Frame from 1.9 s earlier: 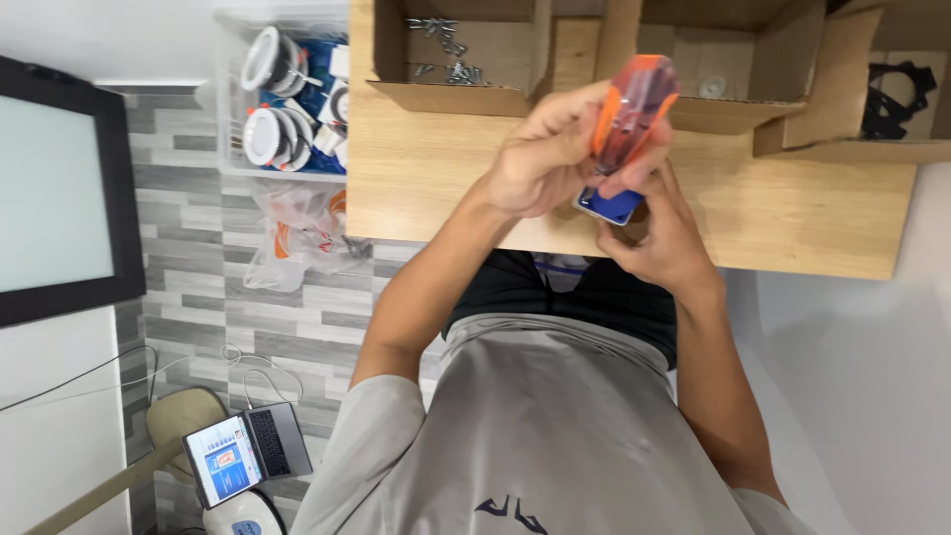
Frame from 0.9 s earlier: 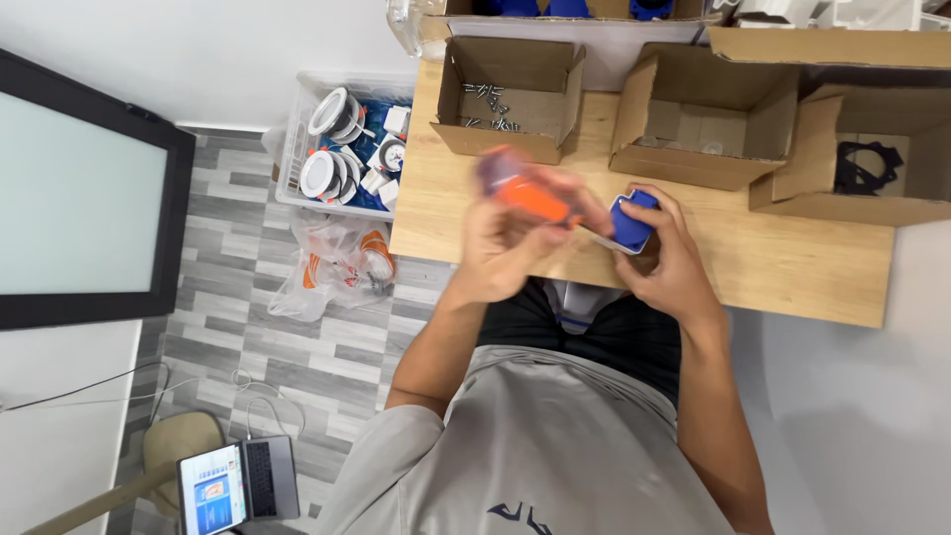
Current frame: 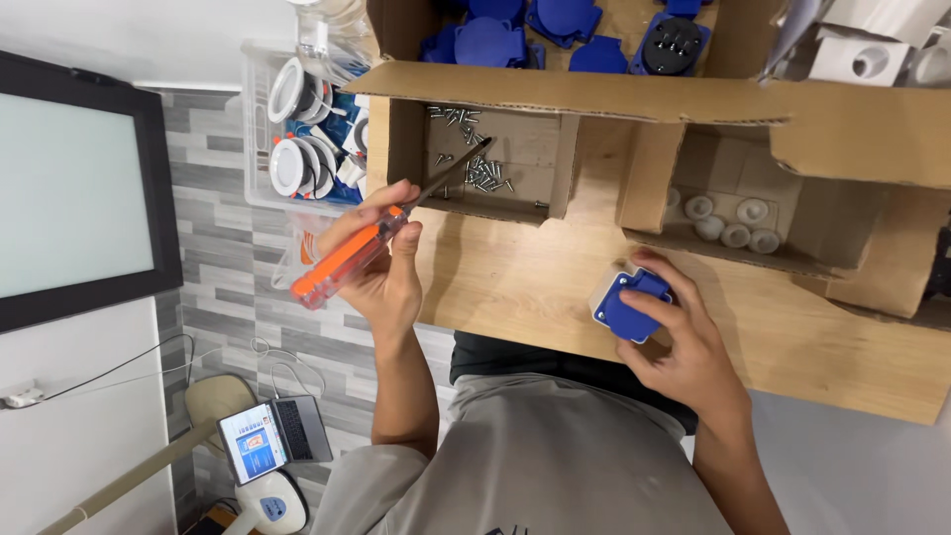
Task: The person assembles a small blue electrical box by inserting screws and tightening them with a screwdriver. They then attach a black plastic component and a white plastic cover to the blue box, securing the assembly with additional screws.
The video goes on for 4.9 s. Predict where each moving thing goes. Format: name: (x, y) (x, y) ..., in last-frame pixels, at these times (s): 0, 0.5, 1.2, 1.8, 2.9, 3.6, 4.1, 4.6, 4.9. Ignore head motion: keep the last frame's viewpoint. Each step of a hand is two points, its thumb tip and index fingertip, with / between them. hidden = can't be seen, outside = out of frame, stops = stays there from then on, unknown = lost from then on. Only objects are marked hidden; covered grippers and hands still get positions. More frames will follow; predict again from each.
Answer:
orange-handled screwdriver: (386, 226) (394, 226) (362, 267) (369, 286) (433, 203) (413, 330) (492, 354) stops
small blue electrical box: (632, 303) (629, 309) (631, 316) (629, 315) (630, 314) (633, 337) stops
small silver screw: hidden hidden hidden hidden hidden (638, 289) (674, 371) (709, 365) (691, 362)
left hand: (419, 228)/(374, 225) (433, 230)/(387, 222) (398, 261)/(349, 268) (410, 281)/(362, 288) (475, 200)/(446, 199) (434, 347)/(392, 322) (515, 375)/(481, 346) stops
right hand: (623, 332)/(622, 299) (621, 337)/(618, 305) (617, 333)/(622, 303) (616, 336)/(624, 305) (615, 333)/(623, 301) (639, 376)/(687, 332) (673, 372)/(682, 367) (713, 374)/(721, 373) (693, 374)/(704, 371)

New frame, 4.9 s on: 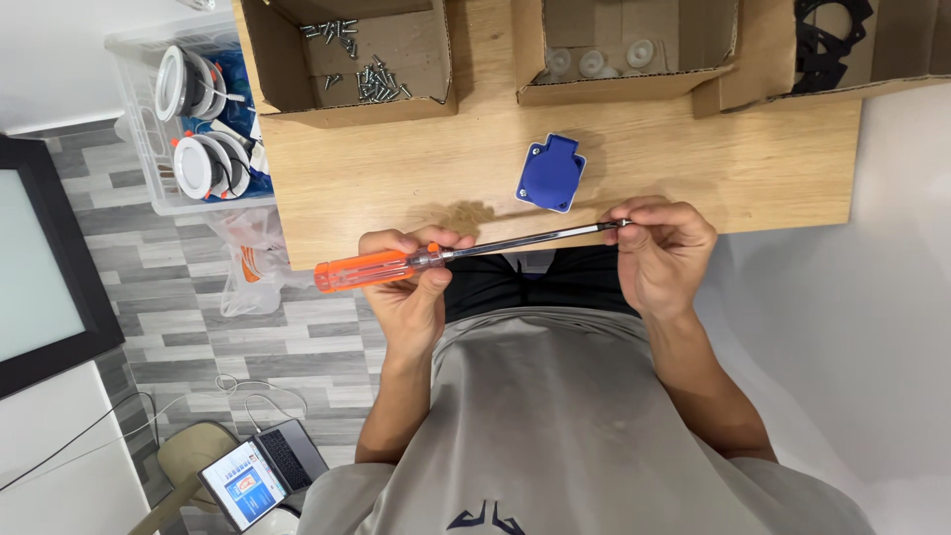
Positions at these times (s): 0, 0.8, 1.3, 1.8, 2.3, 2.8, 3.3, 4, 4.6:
orange-handled screwdriver: (428, 259) (411, 286) (595, 234) (780, 203) (748, 105) (706, 75) (662, 79) (638, 88) (654, 102)
small silver screw: (627, 223) (601, 232) (636, 328) (630, 277) (595, 179) (583, 172) (578, 173) stops
left hand: (449, 275)/(409, 256) (447, 304)/(397, 273) (614, 311)/(624, 235) (606, 249)/(602, 162) (595, 222)/(580, 142) (601, 232)/(578, 147) (605, 230)/(582, 160) (608, 225)/(583, 163) (609, 222)/(582, 165)
right hand: (631, 233)/(642, 227) (602, 245)/(609, 241) (720, 365)/(849, 274) (814, 193)/(817, 76) (771, 89)/(868, 45) (702, 67)/(789, 47) (658, 92)/(640, 43) (585, 121)/(625, 111) (575, 170)/(657, 81)

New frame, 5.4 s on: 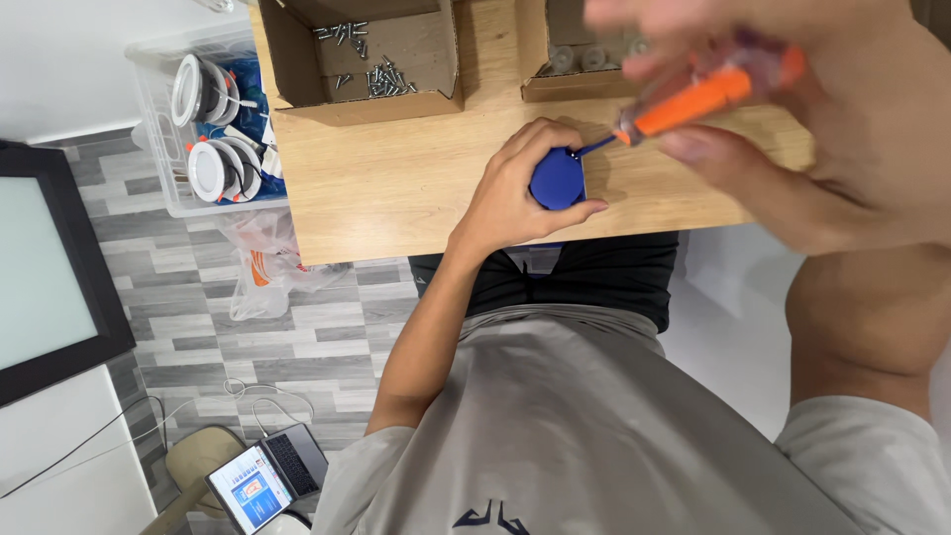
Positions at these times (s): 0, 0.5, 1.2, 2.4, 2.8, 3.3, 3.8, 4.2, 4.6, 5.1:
orange-handled screwdriver: (678, 107) (653, 124) (637, 74) (653, 95) (642, 124) (630, 120) (640, 98) (643, 106) (632, 125) (624, 126)
right hand: (666, 126)/(653, 48) (584, 173)/(637, 69) (613, 119)/(590, 30) (589, 150)/(645, 29) (655, 140)/(622, 72) (564, 105)/(620, 50) (648, 103)/(622, 35) (573, 139)/(631, 44) (659, 129)/(612, 99) (566, 168)/(616, 50)

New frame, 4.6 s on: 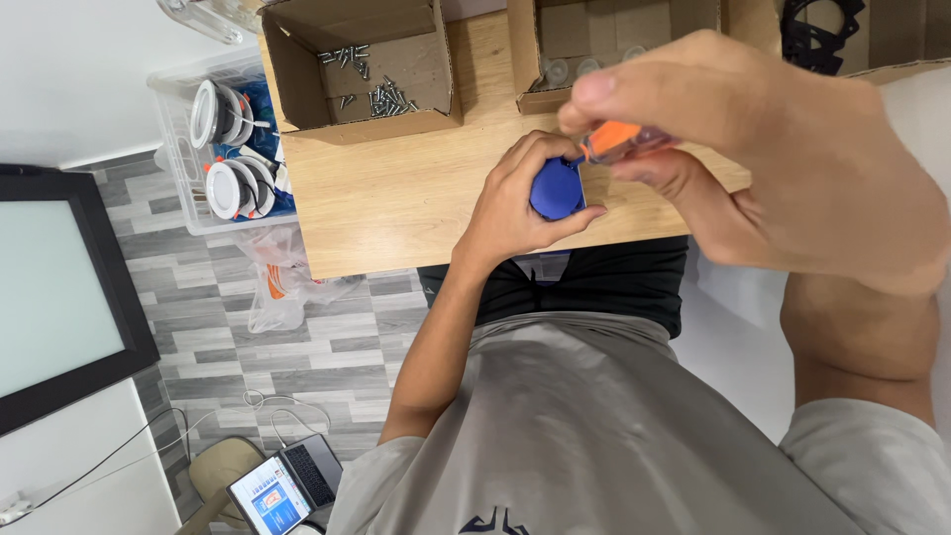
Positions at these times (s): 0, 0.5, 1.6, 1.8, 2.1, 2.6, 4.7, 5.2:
orange-handled screwdriver: (612, 140) (602, 142) (637, 93) (650, 126) (634, 140) (617, 126) hidden (449, 41)
right hand: (639, 142)/(590, 115) (550, 183)/(589, 72) (612, 136)/(631, 24) (668, 144)/(653, 65) (601, 145)/(619, 74) (625, 144)/(610, 69) unknown

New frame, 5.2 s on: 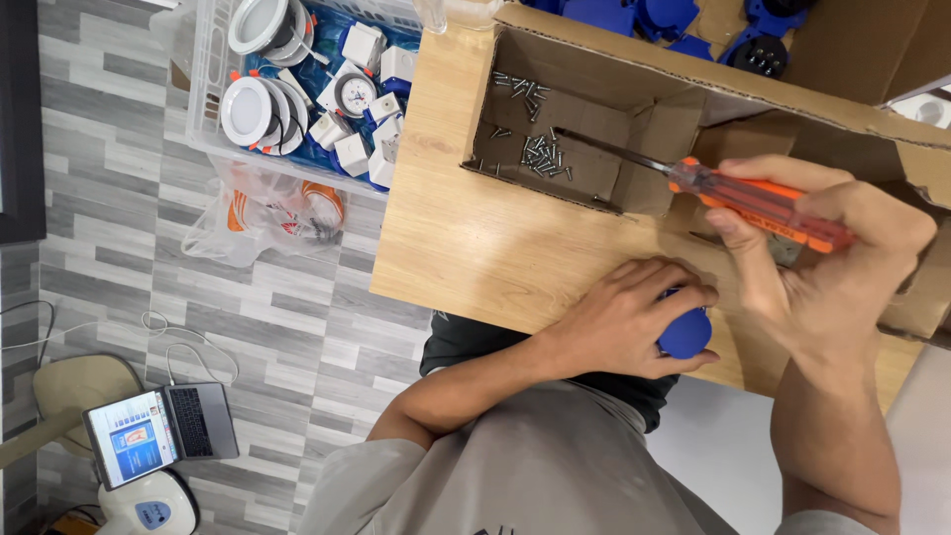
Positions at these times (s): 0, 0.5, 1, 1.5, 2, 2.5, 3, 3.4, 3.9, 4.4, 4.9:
orange-handled screwdriver: (706, 181) (804, 240) (890, 394) (836, 433) (830, 427) (813, 425) (799, 425) (862, 453) outside outside outside
small silver screw: hidden (610, 135) (686, 227) (647, 320) (617, 297) (616, 286) (621, 288) (631, 331) (737, 364) (808, 429) (806, 422)
left hand: (719, 364)/(713, 305) (724, 369)/(712, 310) (675, 348)/(653, 305) (645, 331)/(659, 316) (611, 310)/(623, 295) (606, 298)/(622, 288) (613, 300)/(630, 293) (632, 343)/(643, 333) (692, 411)/(733, 348) (689, 386)/(714, 321) (702, 402)/(718, 335)
right hand: (719, 211)/(777, 239) (824, 275)/(949, 308) (938, 457)/outside (876, 495)/outside (874, 488)/outside (845, 475)/(931, 498) (820, 478)/(898, 502) (905, 494)/(921, 489) outside outside (921, 442)/outside

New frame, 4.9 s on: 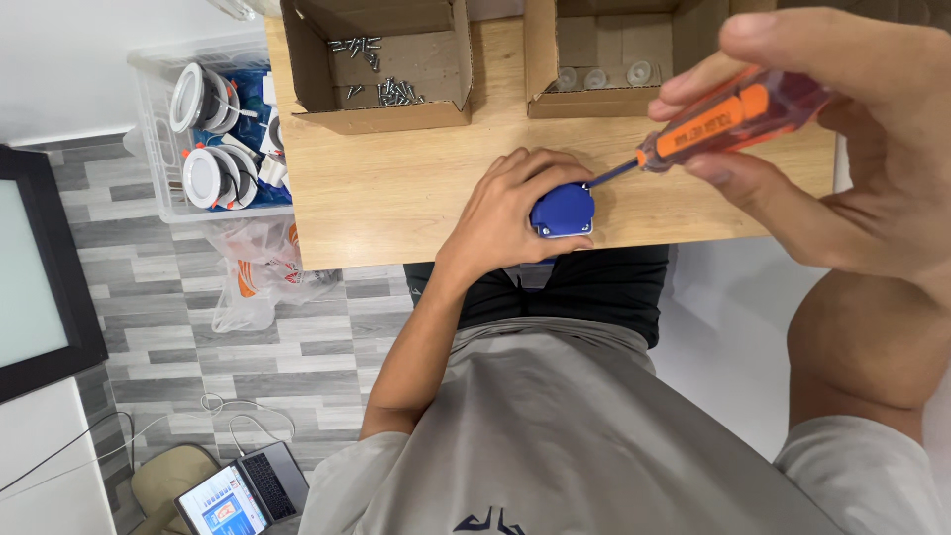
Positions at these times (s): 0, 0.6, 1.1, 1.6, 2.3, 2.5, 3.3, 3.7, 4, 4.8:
orange-handled screwdriver: (695, 132) (681, 142) (658, 147) (669, 149) (666, 139) (668, 128) (677, 131) (665, 120) (640, 138) (651, 146)
right hand: (697, 164)/(731, 32) (595, 214)/(688, 74) (636, 192)/(651, 75) (566, 188)/(654, 86) (660, 178)/(658, 61) (611, 163)/(670, 31) (691, 156)/(670, 44) (617, 170)/(666, 40) (607, 180)/(640, 69) (571, 170)/(635, 94)

